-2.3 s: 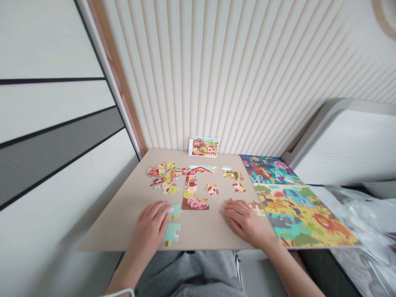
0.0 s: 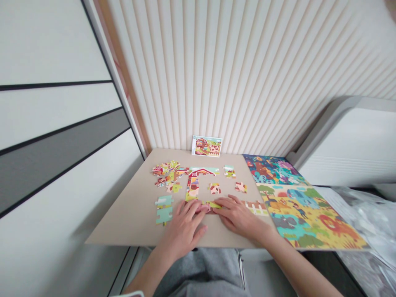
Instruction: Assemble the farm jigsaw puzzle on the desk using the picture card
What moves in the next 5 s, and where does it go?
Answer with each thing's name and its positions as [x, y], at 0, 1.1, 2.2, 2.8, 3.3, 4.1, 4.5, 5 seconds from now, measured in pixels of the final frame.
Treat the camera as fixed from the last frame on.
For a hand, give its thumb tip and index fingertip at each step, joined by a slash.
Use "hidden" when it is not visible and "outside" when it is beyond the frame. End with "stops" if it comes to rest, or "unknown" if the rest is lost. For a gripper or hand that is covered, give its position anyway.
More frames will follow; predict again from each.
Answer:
pink and brown cow puzzle piece: [241, 187] [241, 187] [241, 187] [241, 187] [249, 190] [250, 197] [252, 196] [255, 197]
left hand: [207, 227]/[211, 209] [211, 227]/[216, 212] [201, 220]/[206, 207] stops
right hand: [224, 216]/[212, 211] [242, 215]/[233, 212] [255, 214]/[251, 205] [246, 192]/[242, 187] [255, 195]/[251, 188] [259, 197]/[251, 191] [258, 196]/[253, 190] [260, 192]/[257, 192]

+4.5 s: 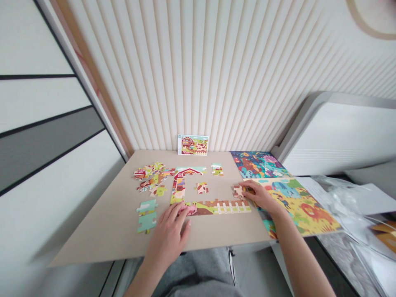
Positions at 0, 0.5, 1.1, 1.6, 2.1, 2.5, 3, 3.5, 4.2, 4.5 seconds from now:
pink and brown cow puzzle piece: [238, 192] [242, 192] [239, 193] [239, 193] [238, 193] [237, 195] [237, 195] [229, 176] stops
left hand: [188, 222]/[192, 208] [188, 221]/[192, 208] [188, 222]/[191, 209] [189, 222]/[192, 208] [188, 222]/[191, 208] [188, 222]/[192, 208] [188, 222]/[192, 208] [188, 222]/[192, 209] [188, 225]/[195, 213] [195, 237]/[200, 229]
right hand: [244, 191]/[240, 185] [246, 188]/[244, 187] [244, 190]/[239, 186] [249, 210]/[241, 203] [247, 210]/[239, 200] [246, 211]/[238, 200] [247, 206]/[238, 198] [235, 185]/[230, 180] [235, 184]/[230, 180] [239, 181]/[235, 177]

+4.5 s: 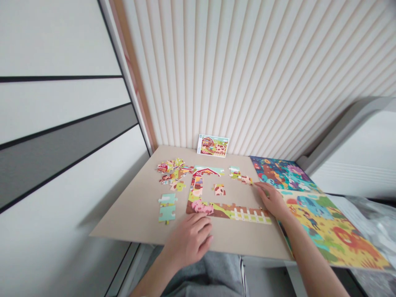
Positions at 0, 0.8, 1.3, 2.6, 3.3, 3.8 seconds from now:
blue sky puzzle piece with cloud: [168, 200] [168, 200] [168, 200] [168, 196] [229, 170] [225, 172]
left hand: [211, 238]/[216, 230] [210, 232]/[216, 225] [186, 217]/[192, 207] [165, 196]/[169, 190] [221, 169]/[226, 165] [216, 175]/[222, 173]
right hand: [259, 189]/[254, 184] [254, 208]/[249, 191] [262, 193]/[257, 189] [247, 184]/[242, 177] [236, 171]/[234, 173] [231, 172]/[233, 177]

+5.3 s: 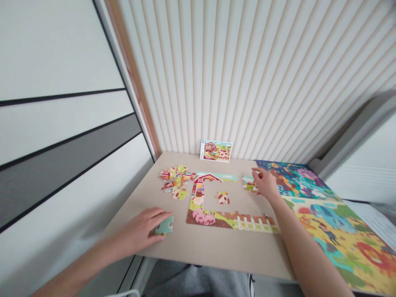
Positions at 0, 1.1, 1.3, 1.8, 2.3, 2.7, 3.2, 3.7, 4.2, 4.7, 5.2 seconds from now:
blue sky puzzle piece with green tab: [165, 225] [244, 176] [240, 178] [236, 177] stops
left hand: [161, 234]/[172, 214] [227, 189]/[231, 182] [226, 188]/[230, 182] [228, 187]/[231, 181] stops
right hand: [255, 172]/[253, 171] [250, 176]/[249, 173] [246, 177]/[246, 173] [242, 178]/[241, 175] [242, 178]/[244, 172] [246, 184]/[248, 176] [247, 186]/[247, 175] [246, 185]/[242, 178] [246, 185]/[240, 180] [246, 185]/[240, 181] [250, 185]/[242, 180]

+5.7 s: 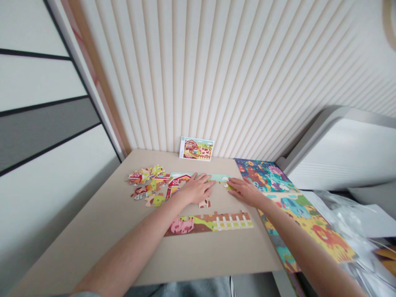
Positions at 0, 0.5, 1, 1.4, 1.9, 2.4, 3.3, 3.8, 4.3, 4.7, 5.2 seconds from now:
yellow-green puzzle piece: [229, 187] [231, 185] [228, 184] [229, 202] [229, 202] [229, 202] [230, 187] stops
left hand: [211, 190]/[216, 183] [211, 190]/[216, 182] [211, 190]/[216, 183] [212, 190]/[216, 182] [212, 190]/[216, 182] [212, 190]/[216, 183] [212, 190]/[216, 183] [212, 190]/[216, 183] [212, 190]/[216, 183] [214, 190]/[214, 187] [240, 261]/[243, 238]
right hand: [231, 191]/[226, 183] [235, 188]/[229, 186] [233, 189]/[229, 187] [232, 189]/[226, 182] [228, 186]/[224, 181] [233, 193]/[230, 187] [236, 193]/[231, 188] [236, 190]/[228, 186] [246, 186]/[240, 182] [251, 203]/[244, 197] [246, 195]/[241, 190]

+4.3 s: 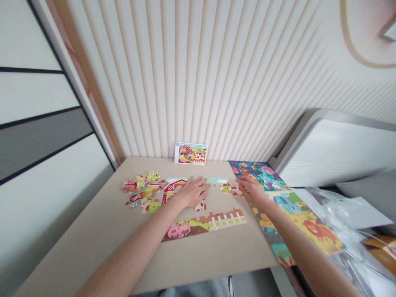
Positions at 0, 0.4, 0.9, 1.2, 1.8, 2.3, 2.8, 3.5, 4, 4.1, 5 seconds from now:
pink and brown cow puzzle piece: [236, 191] [236, 190] [236, 192] [236, 195] [230, 202] [221, 197] [217, 196] [213, 196] [213, 196] [213, 196] hidden
spotted cow puzzle piece with green edge: [200, 206] [200, 206] [200, 206] [200, 206] [200, 206] [200, 206] [199, 207] [234, 201] [234, 203] [234, 203] [201, 199]
left hand: [207, 192]/[211, 185] [209, 192]/[209, 189] [236, 259]/[238, 237] stops
right hand: [240, 187]/[234, 183] [245, 202]/[238, 197] [241, 196]/[236, 191] [240, 200]/[236, 191] [238, 205]/[233, 198] [226, 197]/[221, 193] [199, 211]/[195, 201] [237, 197]/[238, 200] [237, 198]/[237, 200] [237, 198]/[237, 200] [208, 197]/[205, 191]

